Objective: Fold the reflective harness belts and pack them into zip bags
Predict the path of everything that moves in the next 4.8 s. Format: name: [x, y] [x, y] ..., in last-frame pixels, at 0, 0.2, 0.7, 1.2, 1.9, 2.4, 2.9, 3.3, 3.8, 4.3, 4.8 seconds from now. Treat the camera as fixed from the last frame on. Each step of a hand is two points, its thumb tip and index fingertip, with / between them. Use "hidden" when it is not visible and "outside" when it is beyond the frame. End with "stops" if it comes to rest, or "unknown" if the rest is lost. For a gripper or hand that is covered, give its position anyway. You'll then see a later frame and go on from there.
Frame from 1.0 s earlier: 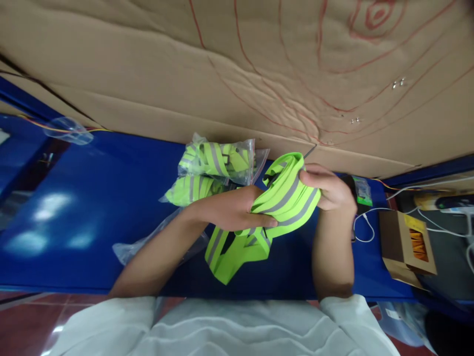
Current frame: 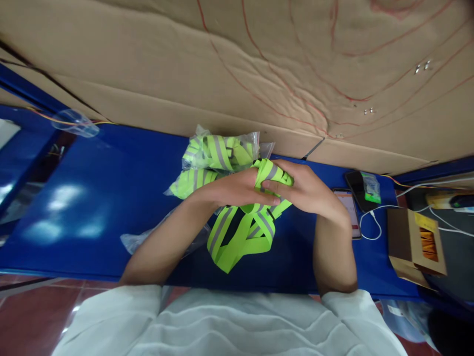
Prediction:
neon yellow reflective harness belt: [259, 206] [268, 198] [279, 209] [272, 203] [270, 195] [274, 204] [285, 208] [283, 195] [281, 188] [274, 193] [276, 188]
left hand: [282, 203]/[275, 200] [288, 206]/[289, 197] [282, 221]/[282, 215] [293, 216]/[293, 207] [281, 210]/[280, 206] [277, 217]/[271, 222] [278, 229]/[276, 234] [279, 210]/[276, 213] [287, 193]/[263, 207] [295, 185]/[285, 166] [289, 168]/[290, 162]
right hand: [261, 184]/[264, 179] [272, 174]/[273, 171] [276, 188]/[275, 173] [269, 187]/[267, 175] [266, 192]/[262, 163] [299, 247]/[274, 161] [307, 181]/[277, 150] [296, 184]/[303, 190] [295, 165]/[311, 176] [286, 169]/[299, 177] [287, 158]/[298, 168]

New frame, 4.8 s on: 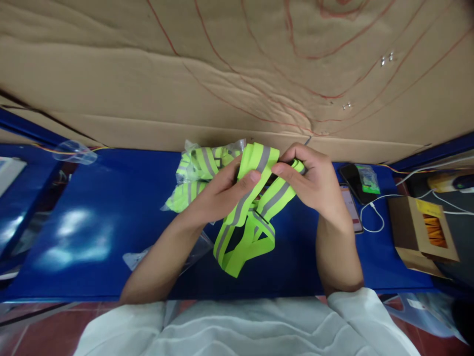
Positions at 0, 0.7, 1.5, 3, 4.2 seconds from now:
neon yellow reflective harness belt: [259, 193] [256, 186] [261, 180] [242, 195] [255, 192]
left hand: [267, 172]/[273, 164] [239, 153]/[244, 141] [251, 164]/[254, 144] [253, 206]/[251, 209] [260, 217]/[264, 206]
right hand: [264, 163]/[281, 170] [290, 136]/[281, 139] [272, 159]/[270, 141] [234, 204]/[228, 160] [258, 168]/[267, 176]

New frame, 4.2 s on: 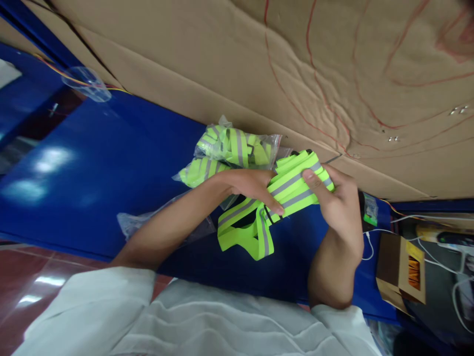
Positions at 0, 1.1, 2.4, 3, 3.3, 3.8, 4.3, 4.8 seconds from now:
neon yellow reflective harness belt: [285, 193] [284, 197] [288, 181] [293, 178] [291, 182] [299, 183] [304, 164] [320, 159]
left hand: [284, 218]/[286, 209] [297, 213]/[298, 200] [289, 199]/[291, 185] [299, 200]/[294, 189] [293, 213]/[284, 202] [288, 215]/[288, 204] [267, 166]/[264, 162] [284, 165]/[277, 148]
right hand: [302, 171]/[302, 181] [283, 184]/[285, 168] [317, 156]/[309, 148] [289, 176]/[296, 161] [296, 177]/[294, 177] [315, 170]/[298, 175] [320, 156]/[321, 157] [345, 157]/[337, 158]

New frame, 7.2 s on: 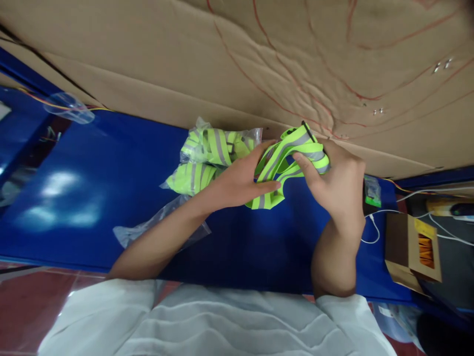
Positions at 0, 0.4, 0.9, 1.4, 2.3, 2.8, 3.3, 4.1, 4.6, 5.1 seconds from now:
neon yellow reflective harness belt: [290, 158] [295, 168] [328, 152] [315, 151] [309, 149] [303, 149] [300, 154] [286, 161] [284, 175] [274, 175]
left hand: [288, 185]/[284, 148] [265, 171]/[259, 182] [299, 203]/[282, 183] unknown
right hand: [297, 154]/[305, 143] [314, 160]/[316, 161] [345, 145]/[339, 158] [336, 144]/[334, 155] [321, 144]/[321, 154] unknown

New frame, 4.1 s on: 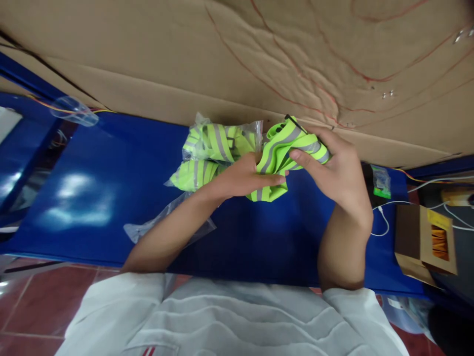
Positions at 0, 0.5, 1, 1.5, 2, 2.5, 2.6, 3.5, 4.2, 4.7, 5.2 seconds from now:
neon yellow reflective harness belt: [287, 153] [285, 168] [275, 169] [271, 162] [280, 163] [257, 171] [260, 170] [297, 211] [295, 218] [292, 227] [303, 219]
clear plastic zip bag: [170, 222] [170, 222] [170, 222] [170, 222] [170, 222] [170, 222] [170, 222] [170, 222] [186, 226] [250, 237] [268, 225]
left hand: [290, 183]/[284, 179] [275, 202]/[275, 202] [281, 198]/[286, 181] [279, 200]/[280, 185] [286, 190]/[271, 168] [284, 191]/[283, 146] [285, 185]/[280, 155] [306, 178]/[287, 195] [204, 242]/[193, 207] [259, 253]/[259, 216] [275, 245]/[279, 197]
right hand: [290, 152]/[293, 132] [290, 159]/[279, 160] [293, 134]/[283, 136] [256, 175]/[263, 133] [278, 162]/[273, 156] unknown

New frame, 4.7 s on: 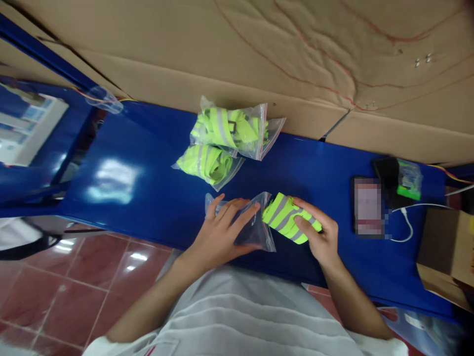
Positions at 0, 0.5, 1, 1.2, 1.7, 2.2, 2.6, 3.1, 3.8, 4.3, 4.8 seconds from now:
neon yellow reflective harness belt: [290, 219] [303, 212] [312, 199] [321, 196] [311, 203] [306, 223] [306, 226] [300, 222] [311, 214] [304, 210] [295, 220]
clear plastic zip bag: [243, 222] [262, 213] [258, 200] [259, 201] [266, 195] [262, 207] [262, 212] [267, 210] [276, 201] [274, 199] [273, 197]
left hand: [255, 241]/[256, 204] [272, 236]/[278, 186] [267, 231]/[285, 182] [277, 242]/[299, 194] [296, 224]/[292, 178] [292, 244]/[303, 192] [286, 243]/[289, 192] [291, 244]/[296, 200] [307, 218]/[306, 185] [289, 209]/[301, 198] [288, 210]/[295, 199]
right hand: [294, 217]/[292, 202] [312, 211]/[311, 196] [317, 200]/[321, 187] [328, 197]/[333, 184] [315, 209]/[320, 191] [307, 214]/[302, 204] [310, 213]/[303, 208] [306, 206]/[299, 205] [314, 215]/[326, 211] [292, 218]/[312, 191] [287, 221]/[290, 210]

